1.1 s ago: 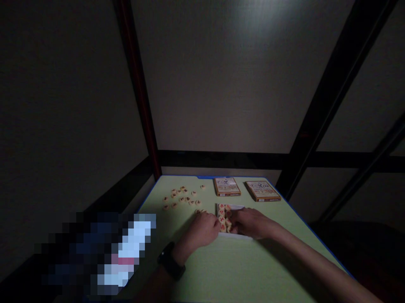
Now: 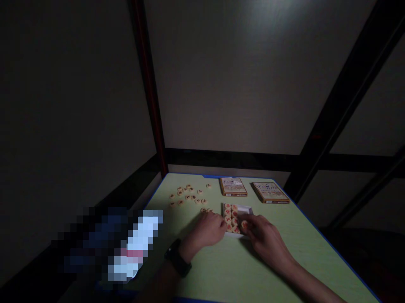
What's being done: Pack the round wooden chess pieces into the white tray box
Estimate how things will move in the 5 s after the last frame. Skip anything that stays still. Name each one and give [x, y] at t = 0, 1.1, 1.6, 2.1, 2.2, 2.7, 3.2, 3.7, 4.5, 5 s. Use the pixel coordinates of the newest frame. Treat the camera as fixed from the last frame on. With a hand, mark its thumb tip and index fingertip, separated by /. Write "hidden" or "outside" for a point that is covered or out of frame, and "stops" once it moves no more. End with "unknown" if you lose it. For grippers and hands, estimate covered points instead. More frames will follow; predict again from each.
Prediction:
round wooden chess piece, red character: [245, 225] [236, 227] stops
left hand: [223, 223]/[222, 232] [223, 223]/[222, 233] [187, 199]/[190, 200] [187, 207]/[189, 200] [186, 209]/[191, 199] [210, 215]/[211, 216] [209, 220]/[211, 221] [208, 218]/[209, 220] [228, 205]/[229, 205] [228, 207]/[229, 210]
right hand: [244, 226]/[238, 221] [235, 234]/[238, 225] [226, 191]/[219, 186] [207, 190]/[203, 192] [204, 188]/[201, 191] [187, 190]/[187, 190] [179, 193]/[183, 192] [180, 188]/[184, 188] [244, 212]/[242, 214] [247, 213]/[241, 210]

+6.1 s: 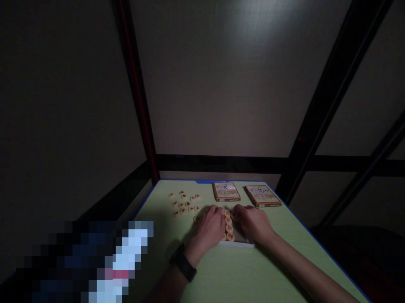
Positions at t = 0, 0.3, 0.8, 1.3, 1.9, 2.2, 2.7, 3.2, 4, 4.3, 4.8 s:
round wooden chess piece, dark character: [171, 196] [171, 196] hidden hidden hidden [212, 198] [230, 210] [230, 213] hidden hidden hidden
round wooden chess piece, dark character: [197, 197] [197, 197] [196, 196] [199, 196] [203, 195] [237, 201] hidden hidden hidden hidden hidden
left hand: [222, 215]/[224, 216] [211, 209]/[215, 201] [170, 202]/[175, 198] [167, 200]/[172, 188] [170, 196]/[174, 194] [213, 200]/[215, 196] [227, 214]/[233, 208] [228, 217]/[232, 208] [199, 189]/[197, 183] [184, 186]/[184, 182] [180, 197]/[184, 195]
right hand: [239, 216]/[236, 214] [238, 215]/[236, 213] [205, 196]/[196, 197] [193, 199]/[189, 200] [208, 197]/[200, 197] [238, 202]/[234, 202] [242, 219]/[241, 221] [245, 215]/[238, 208] [242, 216]/[237, 214] [242, 217]/[236, 210] [242, 217]/[237, 209]

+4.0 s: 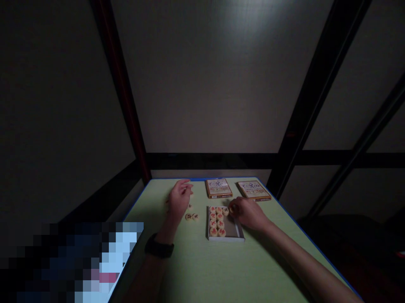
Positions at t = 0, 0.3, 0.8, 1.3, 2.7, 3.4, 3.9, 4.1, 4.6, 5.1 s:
round wooden chess piece, dark character: hidden hidden hidden hidden [195, 199] [206, 204] [208, 207] [209, 207] [216, 217] [226, 218]
round wooden chess piece, dark character: [187, 196] [187, 196] [187, 196] [187, 192] [213, 194] hidden hidden hidden hidden hidden
left hand: [191, 187]/[189, 181] [175, 185]/[176, 180] [171, 196]/[176, 193] [160, 206]/[165, 205] [196, 191]/[197, 195] [206, 202]/[205, 200] [210, 205]/[209, 203] [211, 207]/[210, 204] [217, 221]/[216, 207] [183, 191]/[183, 192]
right hand: [234, 212]/[229, 210] [234, 212]/[228, 206] [234, 213]/[229, 205] [191, 195]/[188, 196] [213, 198]/[210, 194] [230, 223]/[225, 217] [231, 220]/[228, 219] [231, 220]/[228, 218] [218, 221]/[212, 212] [230, 222]/[222, 215]

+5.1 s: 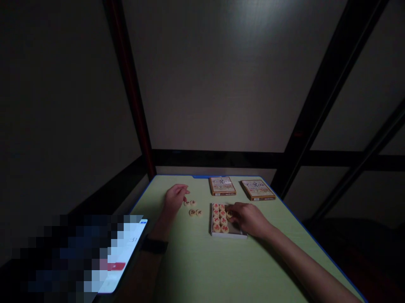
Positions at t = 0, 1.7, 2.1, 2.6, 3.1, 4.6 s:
round wooden chess piece, dark character: hidden hidden [179, 187] [177, 188] [238, 208] hidden
left hand: [187, 187]/[187, 188] [169, 200]/[178, 194] [167, 202]/[175, 196] [167, 202]/[174, 198] [201, 201]/[205, 199] [170, 198]/[175, 192]
right hand: [233, 219]/[225, 212] [184, 201]/[180, 199] [183, 191]/[180, 190] [182, 192]/[180, 191] [239, 210]/[235, 206] [208, 202]/[200, 202]

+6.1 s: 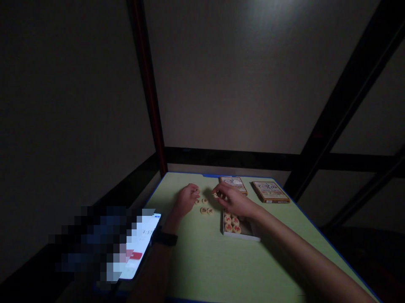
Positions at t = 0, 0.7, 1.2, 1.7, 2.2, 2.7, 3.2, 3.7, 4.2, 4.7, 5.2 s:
round wooden chess piece: [216, 195] [242, 210] hidden hidden hidden hidden hidden hidden hidden hidden hidden
round wooden chess piece: [196, 194] [227, 207] [244, 218] [242, 222] hidden hidden hidden hidden hidden hidden hidden
left hand: [195, 191]/[197, 191] [226, 203]/[222, 205] [222, 197]/[217, 203] [221, 201]/[216, 209] [195, 186]/[193, 192] [187, 213]/[189, 204] [185, 216]/[189, 207] [188, 217]/[196, 210] [195, 215]/[198, 213] [196, 212]/[198, 209] [204, 203]/[206, 199]
right hand: [217, 198]/[211, 195] [223, 213]/[221, 206] [247, 220]/[242, 216] [246, 226]/[240, 225] [246, 223]/[241, 223] [212, 202]/[206, 202] [211, 201]/[204, 202] [211, 201]/[204, 203] [210, 203]/[204, 204] [213, 203]/[208, 203] [216, 196]/[208, 195]

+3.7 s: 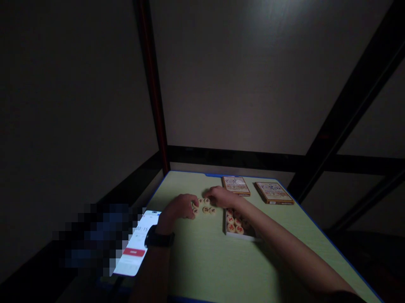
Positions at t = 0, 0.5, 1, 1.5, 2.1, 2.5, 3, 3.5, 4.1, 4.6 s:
round wooden chess piece: [207, 200] [207, 200] [207, 200] [207, 200] [202, 197] [202, 196] [252, 225] [253, 222] hidden hidden
round wooden chess piece: [194, 208] [197, 208] [198, 206] [198, 203] stops
left hand: [190, 217]/[197, 209] [197, 214]/[200, 213] [198, 212]/[200, 209] [205, 203]/[208, 199] [198, 200]/[201, 197] [197, 199]/[200, 198] [200, 199]/[202, 197] [200, 199]/[202, 198] [201, 200]/[203, 201] [194, 198]/[199, 198]
right hand: [213, 201]/[206, 203] [212, 203]/[206, 203] [214, 203]/[210, 203] [218, 195]/[210, 195] [207, 202]/[202, 196] [207, 203]/[201, 196] [256, 225]/[250, 228] [259, 223]/[253, 222] [256, 225]/[246, 217] [250, 220]/[242, 216]

